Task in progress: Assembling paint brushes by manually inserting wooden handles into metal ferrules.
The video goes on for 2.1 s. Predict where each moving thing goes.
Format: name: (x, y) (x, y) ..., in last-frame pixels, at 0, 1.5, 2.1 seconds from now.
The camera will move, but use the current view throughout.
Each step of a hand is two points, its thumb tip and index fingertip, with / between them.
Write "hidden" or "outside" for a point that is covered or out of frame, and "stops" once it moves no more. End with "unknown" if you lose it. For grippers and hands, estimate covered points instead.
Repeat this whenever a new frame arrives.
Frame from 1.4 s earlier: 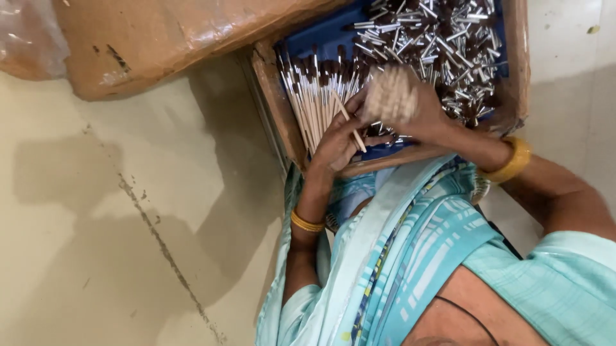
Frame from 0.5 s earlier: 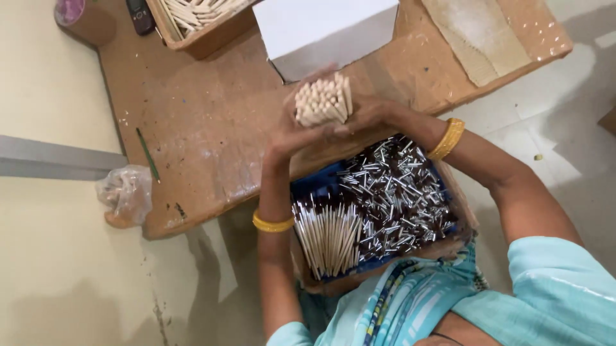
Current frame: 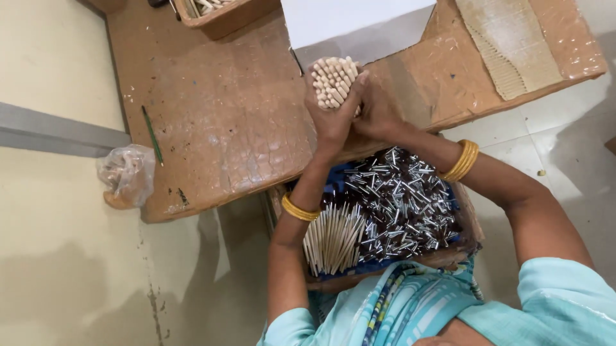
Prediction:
bundle of wooden handles: (334, 83) (431, 88) (417, 83)
left hand: (365, 85)/(337, 62) (364, 117)/(352, 89) (334, 64)/outside
right hand: (341, 117)/(339, 89) (391, 112)/(398, 92) (388, 93)/(393, 82)

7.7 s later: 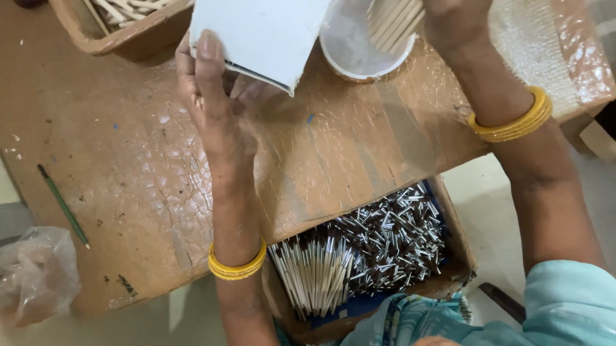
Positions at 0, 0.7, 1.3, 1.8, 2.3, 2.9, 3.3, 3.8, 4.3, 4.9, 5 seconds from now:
bundle of wooden handles: (397, 21) (529, 37) hidden hidden (539, 217) (314, 283) (329, 286) (313, 278) (319, 281) (304, 287) (303, 285)
white cardboard box: (258, 37) (359, 38) (351, 27) (351, 27) hidden hidden hidden hidden hidden hidden hidden
metal ferrule with bristles: hidden hidden hidden hidden hidden hidden hidden (357, 237) (359, 261) hidden hidden
left hand: (206, 57)/(206, 29) (330, 131)/(313, 47) (513, 178)/(550, 126) (502, 171)/(545, 127) (458, 213)/(467, 206) (331, 282)/(331, 270) (346, 298)/(338, 280) (337, 283)/(334, 269) (346, 289)/(342, 275) (328, 289)/(319, 280) (330, 289)/(318, 277)
right hand: (406, 1)/(394, 11) (524, 87)/(512, 89) (593, 162)/(580, 160) outside (546, 248)/(511, 218) (356, 262)/(343, 256) (343, 197)/(340, 194) (359, 233)/(355, 229) (364, 249)/(364, 247) (331, 206)/(325, 201) (333, 212)/(330, 203)

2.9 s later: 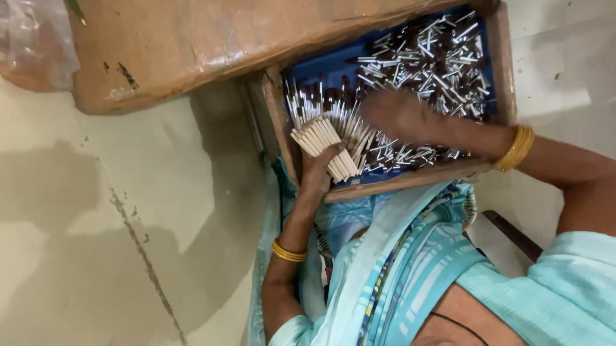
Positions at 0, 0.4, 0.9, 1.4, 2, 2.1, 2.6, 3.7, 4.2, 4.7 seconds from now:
bundle of wooden handles: (325, 147) (341, 150) (327, 129) (332, 129) (315, 145) (315, 138) (329, 140) (304, 153) (311, 135) (319, 130)
metal ferrule with bristles: hidden hidden (385, 81) (381, 104) hidden hidden hidden hidden hidden hidden
left hand: (343, 147)/(345, 140) (356, 162)/(351, 148) (351, 136)/(350, 126) (360, 140)/(358, 128) (340, 150)/(331, 142) (342, 146)/(332, 135) (352, 153)/(350, 144) (325, 159)/(315, 150) (339, 141)/(336, 132) (346, 138)/(344, 132)
right hand: (375, 128)/(362, 117) (376, 62)/(373, 57) (388, 75)/(385, 71) (391, 88)/(390, 89) (361, 64)/(355, 53) (362, 65)/(361, 52) (377, 89)/(375, 91) (371, 79)/(366, 68) (392, 75)/(387, 69) (377, 85)/(377, 81)

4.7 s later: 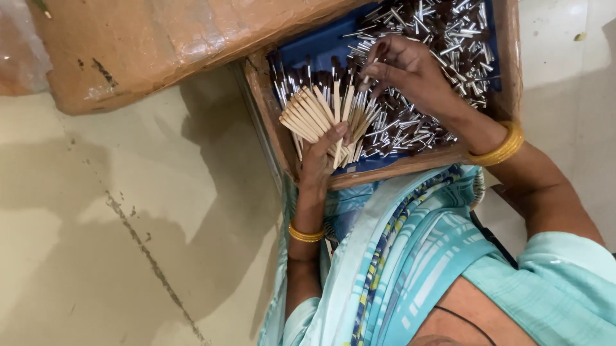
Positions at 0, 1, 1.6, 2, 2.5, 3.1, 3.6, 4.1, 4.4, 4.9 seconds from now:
bundle of wooden handles: (314, 120) (366, 134) (304, 134) (316, 131) (326, 145) (297, 135) (314, 132) (319, 147) (314, 144) (306, 128)
left hand: (342, 128)/(341, 121) (368, 133)/(358, 114) (331, 137)/(322, 124) (344, 138)/(336, 127) (344, 151)/(332, 138) (321, 139)/(313, 126) (342, 138)/(335, 126) (337, 152)/(325, 137) (331, 155)/(322, 145) (333, 134)/(325, 123)
right hand: (372, 70)/(372, 65) (371, 79)/(376, 76) (352, 60)/(355, 55) (363, 84)/(361, 85) (364, 80)/(373, 84) (367, 45)/(374, 41) (361, 85)/(359, 87) (355, 73)/(365, 79) (369, 66)/(374, 73) (368, 66)/(370, 62)

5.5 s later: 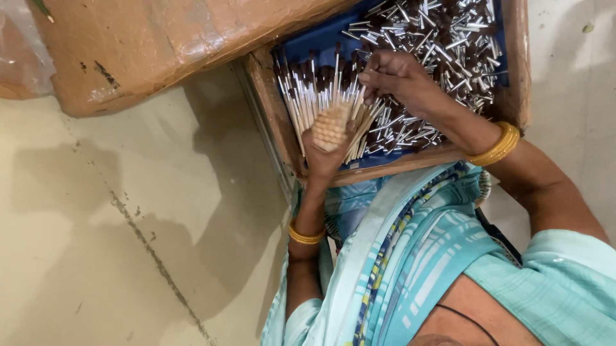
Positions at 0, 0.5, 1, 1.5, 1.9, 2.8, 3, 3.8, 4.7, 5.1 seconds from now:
bundle of wooden handles: (330, 130) (311, 138) (301, 121) (337, 141) (306, 142) (325, 138) (310, 145) (324, 132) (299, 143) (295, 129)
left hand: (353, 130)/(343, 116) (331, 143)/(324, 136) (328, 126)/(328, 116) (343, 141)/(331, 124) (331, 143)/(322, 134) (335, 138)/(324, 127) (331, 148)/(323, 141) (346, 145)/(346, 136) (322, 146)/(312, 136) (323, 132)/(321, 123)
right hand: (365, 78)/(367, 82) (345, 50)/(352, 51) (350, 63)/(347, 65) (345, 82)/(349, 88) (351, 39)/(343, 25) (337, 76)/(340, 77) (344, 44)/(345, 38) (356, 84)/(355, 86) (354, 54)/(353, 52) (349, 70)/(346, 72)

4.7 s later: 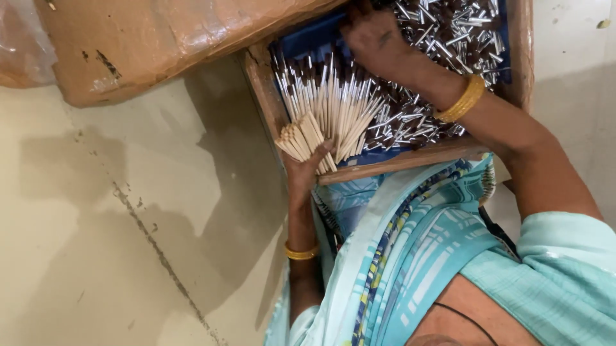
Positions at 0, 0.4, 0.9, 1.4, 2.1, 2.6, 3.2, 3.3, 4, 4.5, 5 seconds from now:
bundle of wooden handles: (303, 140) (299, 127) (349, 147) (320, 140) (323, 122) (355, 144) (306, 127) (311, 125) (322, 141) (315, 130) (344, 142)
metal ferrule with bristles: hidden hidden hidden hidden hidden hidden (354, 61) (356, 76) hidden hidden hidden
left hand: (327, 143)/(316, 133) (328, 129)/(326, 121) (351, 140)/(342, 129) (341, 144)/(335, 138) (348, 127)/(351, 122) (359, 139)/(349, 125) (334, 129)/(331, 117) (338, 127)/(338, 117) (336, 142)/(328, 131) (339, 133)/(342, 127) (345, 142)/(337, 127)
right hand: (361, 48)/(359, 47) (355, 67)/(352, 68) (360, 86)/(361, 86) (374, 35)/(379, 35) (377, 63)/(375, 66) (370, 78)/(369, 82) (357, 49)/(358, 48) (361, 61)/(359, 63) (353, 41)/(364, 41) (353, 76)/(349, 77) (354, 83)/(356, 91)

